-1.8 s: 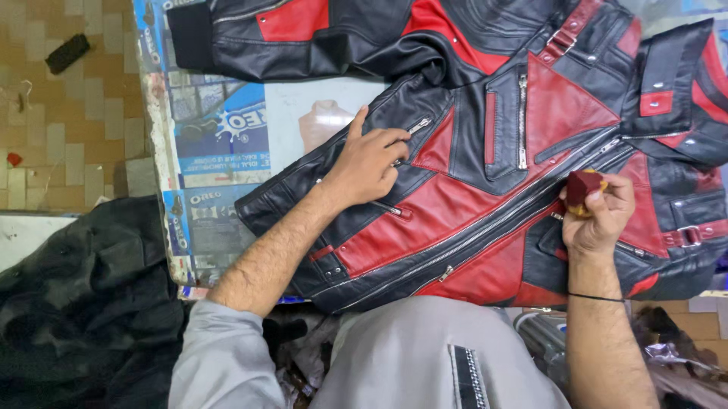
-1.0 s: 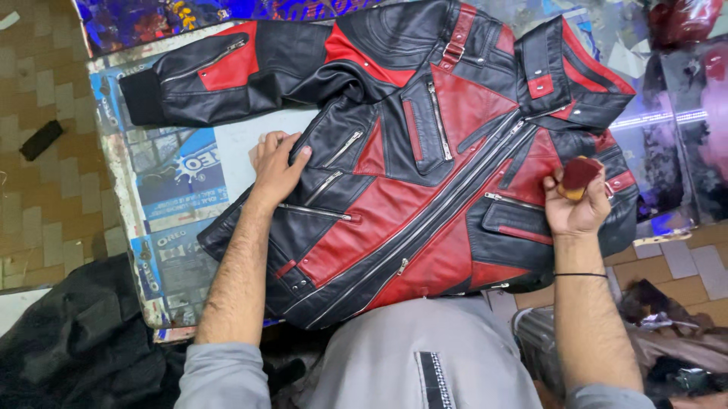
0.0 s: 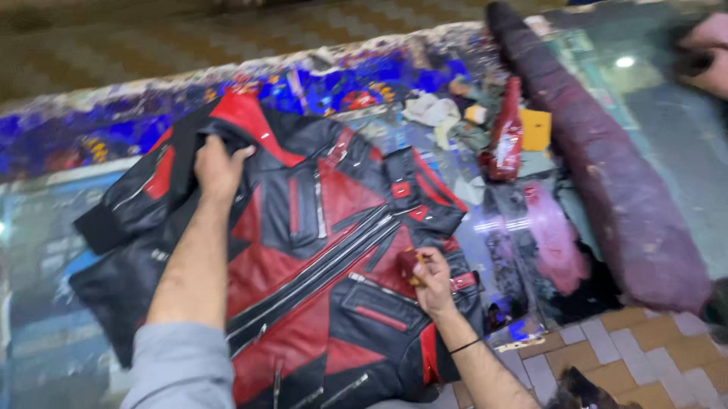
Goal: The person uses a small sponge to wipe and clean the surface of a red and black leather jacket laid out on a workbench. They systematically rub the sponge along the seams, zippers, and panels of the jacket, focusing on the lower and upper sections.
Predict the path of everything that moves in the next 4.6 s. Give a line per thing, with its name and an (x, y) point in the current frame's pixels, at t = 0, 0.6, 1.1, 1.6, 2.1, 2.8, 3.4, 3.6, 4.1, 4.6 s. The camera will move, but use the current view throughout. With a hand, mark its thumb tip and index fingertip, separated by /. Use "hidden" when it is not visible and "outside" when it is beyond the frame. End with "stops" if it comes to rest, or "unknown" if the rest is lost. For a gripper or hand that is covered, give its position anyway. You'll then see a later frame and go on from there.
red and black leather jacket: (298, 256) (293, 264) (306, 256) (297, 260) (288, 256) (278, 258) (275, 259) (275, 257) (276, 252) (264, 252)
small red-stained yellow sponge: (411, 266) (401, 267) (400, 257) (394, 256) (461, 240) (471, 249) (469, 251) (469, 249) (465, 253) (472, 275)
left hand: (253, 153)/(223, 144) (165, 384)/(124, 392) (163, 398)/(165, 400) (146, 392)/(141, 389) (142, 393)/(134, 391) (136, 390)/(129, 390) (130, 392)/(124, 393) (131, 394)/(124, 394) (122, 393)/(107, 393) (141, 331)/(116, 330)
right hand: (415, 268)/(415, 254) (408, 267)/(406, 252) (406, 260)/(407, 252) (404, 257)/(402, 248) (471, 244)/(459, 234) (484, 249)/(471, 238) (483, 251)/(471, 237) (483, 250)/(471, 237) (481, 251)/(472, 240) (486, 276)/(471, 263)

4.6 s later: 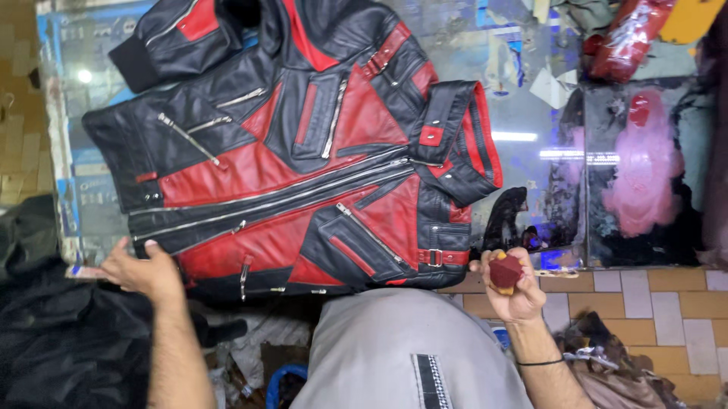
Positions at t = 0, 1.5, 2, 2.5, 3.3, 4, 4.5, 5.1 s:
red and black leather jacket: (290, 182) (315, 177) (315, 177) (302, 172) (291, 183) (293, 176) (289, 168) (292, 169)
small red-stained yellow sponge: (505, 273) (563, 245) (569, 245) (684, 143) (655, 190) (565, 211) (442, 173) (413, 146)
left hand: (156, 239)/(134, 235) (449, 173)/(448, 169) (424, 158)/(443, 159) (442, 167)/(440, 155) (432, 168)/(433, 165) (439, 167)/(441, 160) (434, 170)/(438, 161) (440, 179)/(439, 165)
right hand: (523, 280)/(510, 257) (583, 254)/(574, 232) (589, 250)/(589, 231) (673, 149)/(695, 127) (649, 192)/(659, 177) (586, 210)/(581, 201) (438, 177)/(454, 165) (411, 146)/(414, 148)

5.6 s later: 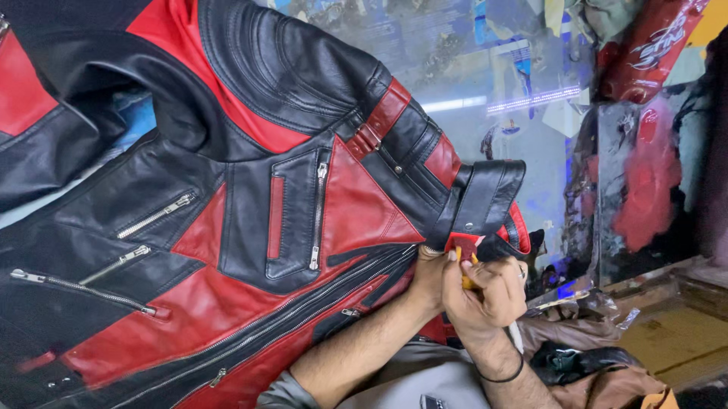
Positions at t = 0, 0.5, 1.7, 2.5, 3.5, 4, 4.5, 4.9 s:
small red-stained yellow sponge: (465, 259) (466, 255) (485, 278) (462, 254) (455, 255) (459, 256) (477, 257) (480, 258)
left hand: (465, 247)/(466, 244) (464, 247)/(466, 239) (465, 246)/(459, 228) (465, 252)/(467, 238) (464, 248)/(464, 247) (466, 247)/(465, 240) (472, 257)/(466, 235) (470, 253)/(466, 233)
right hand: (458, 254)/(467, 271) (460, 250)/(472, 267) (475, 292)/(504, 277) (460, 250)/(477, 262) (450, 243)/(466, 256) (453, 243)/(470, 255) (468, 242)/(483, 255) (473, 242)/(488, 254)

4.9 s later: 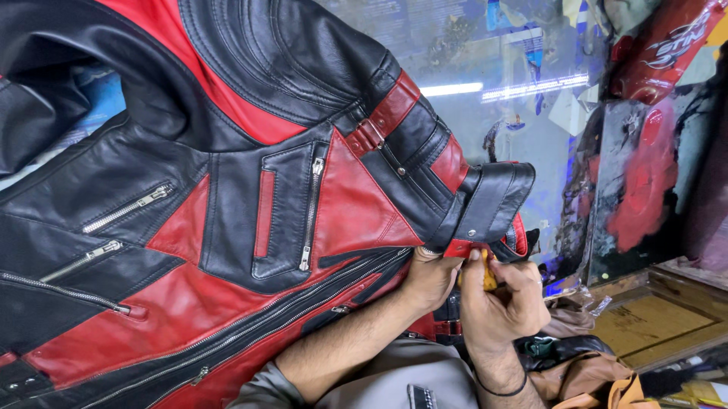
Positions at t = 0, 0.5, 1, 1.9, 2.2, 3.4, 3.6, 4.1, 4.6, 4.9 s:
red and black leather jacket: (250, 299) (256, 299) (261, 292) (267, 290) (269, 290) (278, 284) (279, 284) (284, 281) (281, 285) (280, 288)
small red-stained yellow sponge: (486, 268) (517, 301) (511, 277) (485, 253) (508, 273) (492, 259) (484, 254) (488, 258) (492, 259) (478, 250)
left hand: (468, 254)/(465, 233) (470, 246)/(469, 226) (481, 249)/(484, 235) (480, 246)/(485, 233) (482, 247)/(487, 234) (487, 246)/(494, 240) (487, 247)/(494, 239) (492, 244)/(498, 241) (490, 246)/(496, 235) (489, 246)/(495, 234)
right hand: (478, 249)/(495, 265) (516, 295)/(547, 297) (506, 283)/(528, 277) (495, 257)/(494, 263) (510, 274)/(514, 283) (510, 275)/(488, 269) (507, 273)/(484, 266) (505, 277)/(478, 268) (514, 263)/(509, 269) (495, 259)/(482, 265)

